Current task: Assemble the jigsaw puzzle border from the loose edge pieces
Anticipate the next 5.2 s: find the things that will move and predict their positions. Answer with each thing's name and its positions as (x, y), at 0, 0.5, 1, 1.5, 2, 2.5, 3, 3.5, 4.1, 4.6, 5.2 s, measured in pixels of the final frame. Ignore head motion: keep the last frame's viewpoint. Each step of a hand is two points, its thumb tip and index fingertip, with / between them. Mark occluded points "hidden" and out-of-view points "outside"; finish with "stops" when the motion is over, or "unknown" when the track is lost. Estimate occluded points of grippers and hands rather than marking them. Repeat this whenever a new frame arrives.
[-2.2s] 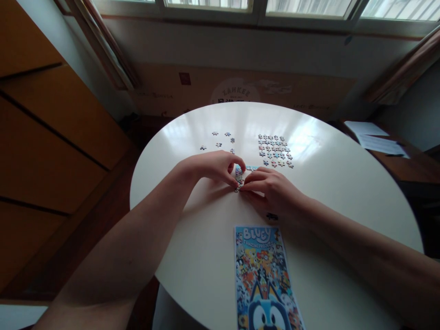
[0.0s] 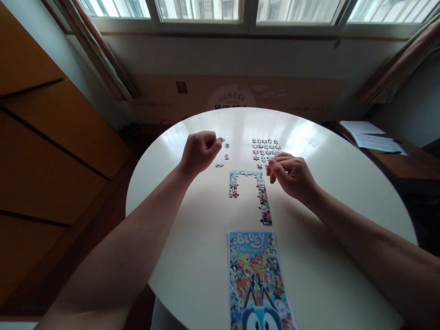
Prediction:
blue and purple jigsaw edge piece: (219, 166) (219, 166) (219, 166) (219, 166) (219, 166) (219, 166) (218, 167) (221, 171) (241, 180) stops
left hand: (220, 141)/(206, 151) (215, 137)/(203, 149) (209, 135)/(200, 147) (198, 131)/(191, 143) (174, 125)/(170, 138) (202, 144)/(197, 150) (215, 170)/(217, 168) (217, 170)/(218, 168) (235, 180)/(239, 180) stops
right hand: (271, 161)/(275, 185) (274, 165)/(278, 186) (278, 156)/(277, 180) (271, 158)/(272, 180) (269, 158)/(270, 180) (269, 158)/(269, 179) (269, 158)/(269, 179) (272, 157)/(272, 178) (251, 175)/(246, 174) (245, 180)/(242, 182) (246, 178)/(244, 182)

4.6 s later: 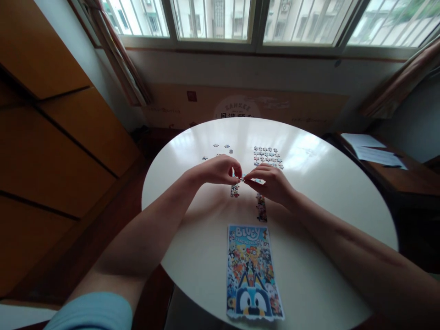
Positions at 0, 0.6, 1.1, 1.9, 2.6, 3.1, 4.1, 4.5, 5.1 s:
blue and purple jigsaw edge piece: (242, 180) (242, 178) (242, 183) (242, 199) (242, 198) (241, 200) (235, 188) (212, 180) (213, 181)
left hand: (237, 182)/(240, 182) (237, 181)/(241, 181) (229, 180)/(223, 179) (232, 190)/(222, 184) (234, 186)/(220, 179) (229, 165)/(213, 168) (233, 188)/(230, 191) (211, 182)/(205, 183) (211, 167)/(206, 168)
right hand: (245, 181)/(243, 183) (246, 180)/(244, 184) (246, 184)/(244, 188) (248, 199)/(248, 202) (250, 197)/(250, 201) (247, 199)/(247, 203) (241, 191)/(238, 194) (248, 180)/(246, 184) (259, 167)/(255, 170)

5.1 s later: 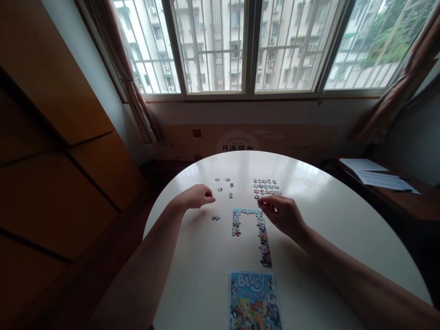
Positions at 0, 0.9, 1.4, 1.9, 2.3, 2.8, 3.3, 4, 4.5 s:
multicolored jigsaw edge piece: (217, 180) (217, 180) (217, 180) (217, 180) (218, 179) (228, 178) (250, 212) (250, 217) (249, 216)
left hand: (215, 202)/(210, 204) (203, 182)/(204, 183) (205, 183)/(206, 183) (210, 181)/(210, 177) (217, 181)/(218, 180) (228, 178)/(228, 175) (249, 210)/(249, 209) (253, 217)/(250, 214) (249, 215)/(249, 216)
right hand: (261, 203)/(258, 206) (264, 200)/(261, 200) (265, 199)/(261, 199) (265, 200)/(261, 200) (265, 199)/(262, 200) (266, 202)/(264, 201) (261, 211)/(257, 212) (256, 221)/(253, 222) (255, 222)/(252, 224)

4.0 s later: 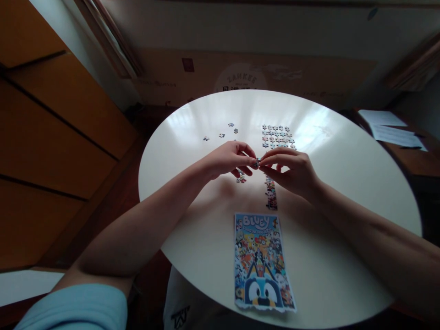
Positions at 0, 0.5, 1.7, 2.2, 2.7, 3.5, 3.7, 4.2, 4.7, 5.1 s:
multicolored jigsaw edge piece: (258, 162) (256, 162) (221, 153) (223, 159) stops
left hand: (258, 163)/(255, 161) (255, 161)/(253, 162) (218, 153)/(218, 150) (216, 153)/(216, 151) (222, 149)/(220, 149) (225, 137)/(222, 140) (224, 137)/(222, 140) (224, 140)/(222, 143) (223, 143)/(221, 145) (213, 155)/(217, 153)
right hand: (262, 167)/(259, 168) (262, 168)/(258, 170) (265, 163)/(260, 161) (268, 162)/(260, 163) (270, 160)/(263, 160) (274, 157)/(272, 163) (274, 157)/(273, 165) (272, 158)/(272, 165) stops

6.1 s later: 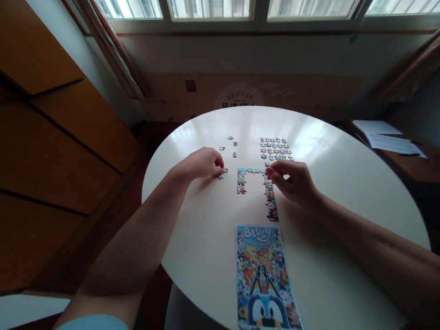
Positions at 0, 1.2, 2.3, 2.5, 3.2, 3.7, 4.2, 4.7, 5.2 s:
multicolored jigsaw edge piece: (224, 171) (245, 189) (245, 195) (245, 195) (244, 196) stops
left hand: (220, 173)/(222, 171) (242, 192)/(244, 191) (239, 184)/(244, 181) (238, 184)/(245, 182) (237, 184)/(244, 182) (237, 187)/(246, 184) (239, 187)/(247, 185) (240, 193)/(245, 186) (242, 193)/(246, 186)
right hand: (267, 170)/(268, 178) (249, 193)/(247, 195) (251, 198)/(248, 200) (251, 198)/(249, 200) (250, 199)/(248, 202) (246, 199)/(240, 200) (246, 198)/(240, 200) stops

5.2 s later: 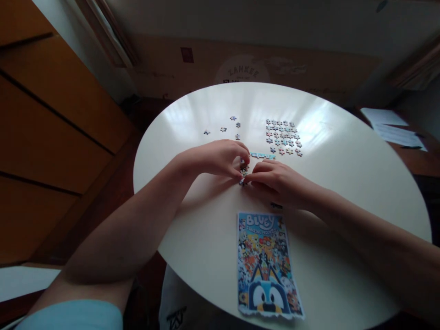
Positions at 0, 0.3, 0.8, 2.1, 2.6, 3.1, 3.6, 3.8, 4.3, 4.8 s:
left hand: (244, 179)/(248, 171) (243, 179)/(250, 170) (241, 175)/(248, 165) (243, 168)/(231, 164) (245, 178)/(230, 165) (244, 178)/(231, 169) (243, 178)/(230, 168) (243, 178)/(230, 168) (239, 135)/(216, 137) (213, 153)/(212, 152)
right hand: (252, 184)/(242, 187) (252, 187)/(243, 188) (271, 167)/(264, 169) (279, 167)/(286, 173) (277, 171)/(300, 179) (277, 172)/(297, 179) (275, 169)/(294, 179) (275, 170)/(294, 179) (274, 168)/(293, 177) (281, 150)/(302, 163)

